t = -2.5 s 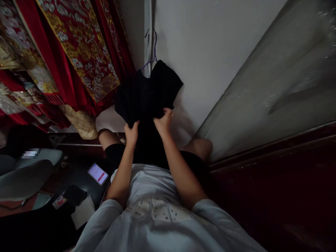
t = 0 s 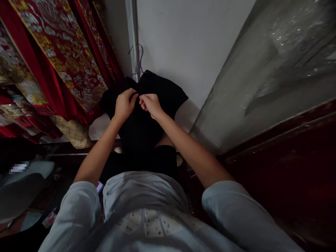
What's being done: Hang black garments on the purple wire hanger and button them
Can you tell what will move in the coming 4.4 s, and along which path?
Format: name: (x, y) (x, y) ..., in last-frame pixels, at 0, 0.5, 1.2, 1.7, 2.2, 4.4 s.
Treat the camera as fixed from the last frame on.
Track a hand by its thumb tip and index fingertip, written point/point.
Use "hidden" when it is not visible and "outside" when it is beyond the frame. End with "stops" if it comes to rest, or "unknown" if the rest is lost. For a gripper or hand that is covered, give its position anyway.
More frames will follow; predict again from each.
black short-sleeved garment: (142, 112) (140, 112) (143, 117) (141, 114) (137, 111) (139, 133)
left hand: (141, 92)/(138, 96) (142, 110)/(140, 108) (137, 90)/(135, 86) (138, 81)/(135, 84) (104, 90)/(107, 90) (133, 108)/(140, 116)
right hand: (141, 97)/(141, 103) (141, 104)/(143, 108) (139, 76)/(144, 82) (142, 80)/(144, 87) (139, 107)/(140, 112) (135, 117)/(134, 114)

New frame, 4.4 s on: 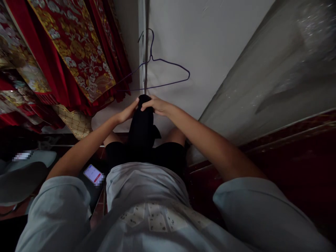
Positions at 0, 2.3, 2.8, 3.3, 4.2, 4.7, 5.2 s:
black short-sleeved garment: (143, 126) (153, 109) (148, 105) (166, 79) (140, 108) (148, 88) (150, 109)
purple wire hanger: (150, 64) (150, 64) (144, 55) outside (117, 69) (142, 59) (142, 59)
left hand: (139, 100)/(145, 109) (124, 70)/(122, 74) (132, 62)/(132, 62) (143, 23)/(141, 28) (114, 65)/(115, 63) (134, 100)/(135, 82) (144, 116)/(143, 116)
right hand: (140, 110)/(140, 106) (187, 76)/(190, 75) unknown

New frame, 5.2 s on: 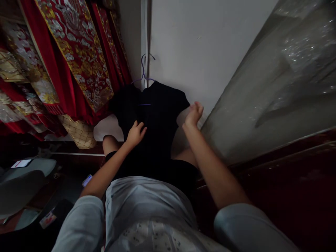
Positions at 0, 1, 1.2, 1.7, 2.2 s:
black short-sleeved garment: (151, 120) (151, 115) (154, 114) (150, 113) (149, 114)
left hand: (146, 127)/(144, 127) (143, 110)/(145, 112) (146, 89)/(148, 89) (149, 92)/(148, 93) (147, 94)/(147, 94)
right hand: (190, 104)/(189, 103) (152, 133)/(156, 137) (157, 137)/(161, 141) (149, 94)/(149, 89) (143, 92)/(150, 91)

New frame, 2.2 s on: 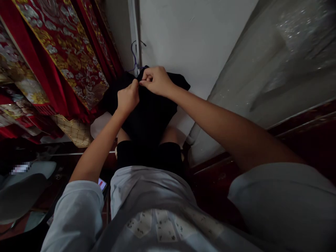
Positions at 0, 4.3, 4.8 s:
black short-sleeved garment: (145, 106) (140, 123) (145, 122)
left hand: (141, 86)/(141, 86) (113, 119)/(112, 118) unknown
right hand: (136, 85)/(144, 83) (152, 100)/(149, 99) (154, 96)/(154, 98)

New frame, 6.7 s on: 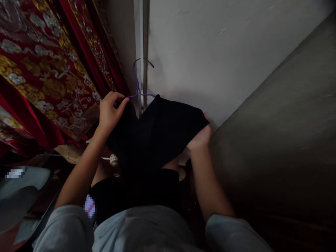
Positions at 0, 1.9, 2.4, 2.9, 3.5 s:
black short-sleeved garment: (150, 133) (142, 137) (135, 136) (130, 134) (152, 137)
purple wire hanger: (139, 94) (136, 115) stops
left hand: (128, 99)/(126, 101) (110, 151)/(116, 150) unknown
right hand: (204, 111)/(191, 108) (218, 104)/(197, 102) (158, 165)/(155, 165) (149, 160)/(152, 169) (144, 170)/(151, 177)

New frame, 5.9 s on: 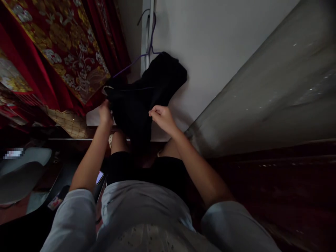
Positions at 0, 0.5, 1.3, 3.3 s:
black short-sleeved garment: (142, 102) (145, 132) (149, 116) (163, 93)
left hand: (107, 94)/(111, 101) (148, 97)/(145, 102) (115, 99)/(115, 103) (123, 60)/(122, 56)
right hand: (150, 112)/(151, 116) (137, 125)/(138, 117) (164, 85)/(169, 90) (228, 33)/(193, 49)

